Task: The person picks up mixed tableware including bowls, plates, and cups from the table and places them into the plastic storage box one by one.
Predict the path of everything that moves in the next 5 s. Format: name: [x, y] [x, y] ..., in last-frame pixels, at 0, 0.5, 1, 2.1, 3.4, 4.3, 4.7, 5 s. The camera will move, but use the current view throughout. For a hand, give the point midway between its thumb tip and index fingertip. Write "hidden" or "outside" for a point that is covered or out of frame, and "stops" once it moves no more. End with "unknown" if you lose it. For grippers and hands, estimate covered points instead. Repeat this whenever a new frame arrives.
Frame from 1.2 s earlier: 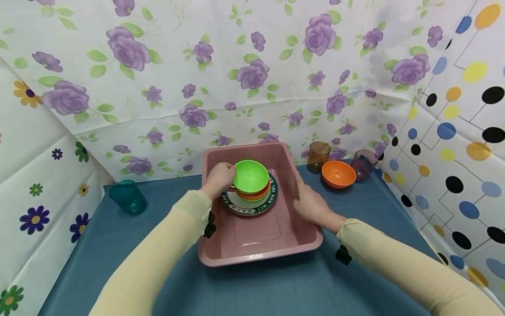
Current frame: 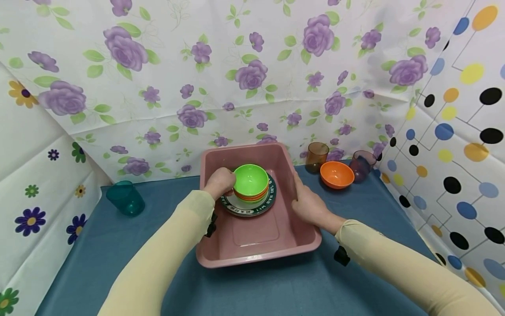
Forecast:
left hand: [232, 179] [216, 168] [197, 183] [205, 184] stops

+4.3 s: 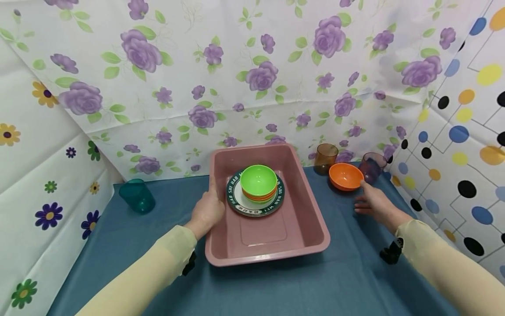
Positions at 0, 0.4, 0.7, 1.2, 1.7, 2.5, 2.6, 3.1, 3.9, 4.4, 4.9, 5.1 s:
orange bowl: [346, 177] [346, 177] [346, 177] [345, 177] [345, 177] [346, 177] [346, 177] [347, 176] [330, 162] [301, 161] [273, 168] [266, 170]
right hand: [356, 181] [364, 178] [362, 177] [358, 178] [356, 179] [357, 180] [357, 179] [356, 175] [338, 158] [306, 155] [280, 161] [273, 162]

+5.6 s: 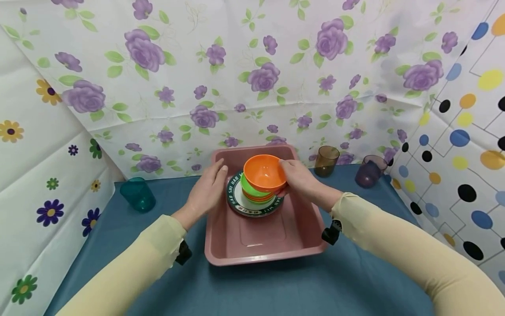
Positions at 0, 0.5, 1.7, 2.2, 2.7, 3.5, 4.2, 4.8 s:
orange bowl: [264, 173] [261, 176] [255, 177] [255, 176] [256, 174] [254, 167] [257, 166] [258, 171]
left hand: [224, 163] [244, 165] [236, 166] [236, 166] [238, 164] [237, 158] [241, 154] [242, 161]
right hand: [270, 164] [267, 166] [300, 167] [296, 184] stops

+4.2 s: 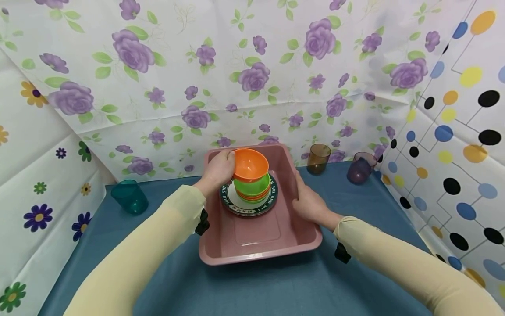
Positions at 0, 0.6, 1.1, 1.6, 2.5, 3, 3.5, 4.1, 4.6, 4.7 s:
orange bowl: [249, 165] [250, 170] [250, 175] stops
left hand: [233, 153] [234, 161] [233, 166] [235, 170] [234, 163] [228, 159] [210, 178] [151, 183] [114, 185] [108, 187]

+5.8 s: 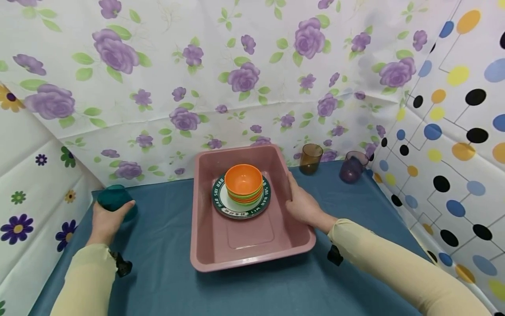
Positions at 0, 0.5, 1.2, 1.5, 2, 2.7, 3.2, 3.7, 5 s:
teal translucent cup: [117, 201] [117, 200] [116, 200] [112, 199] [107, 193] [115, 182] [148, 173] [184, 171] [234, 182]
left hand: [117, 198] [122, 201] [120, 203] [118, 202] [115, 194] [126, 182] [157, 174] [190, 173] [236, 185]

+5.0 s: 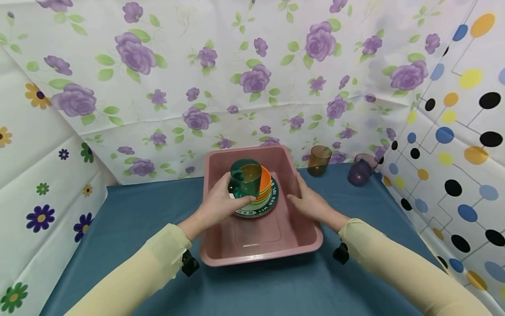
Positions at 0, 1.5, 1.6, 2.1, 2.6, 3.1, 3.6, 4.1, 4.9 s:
teal translucent cup: [245, 179] [251, 180] [252, 180] [263, 181] [261, 190] [254, 197] [235, 215] [230, 232] [229, 239]
left hand: [246, 183] [251, 185] [252, 185] [218, 174] [207, 176] stops
right hand: [288, 181] [247, 179] [248, 180] [258, 178] [257, 187] [249, 194] [231, 211] [229, 231] [231, 239]

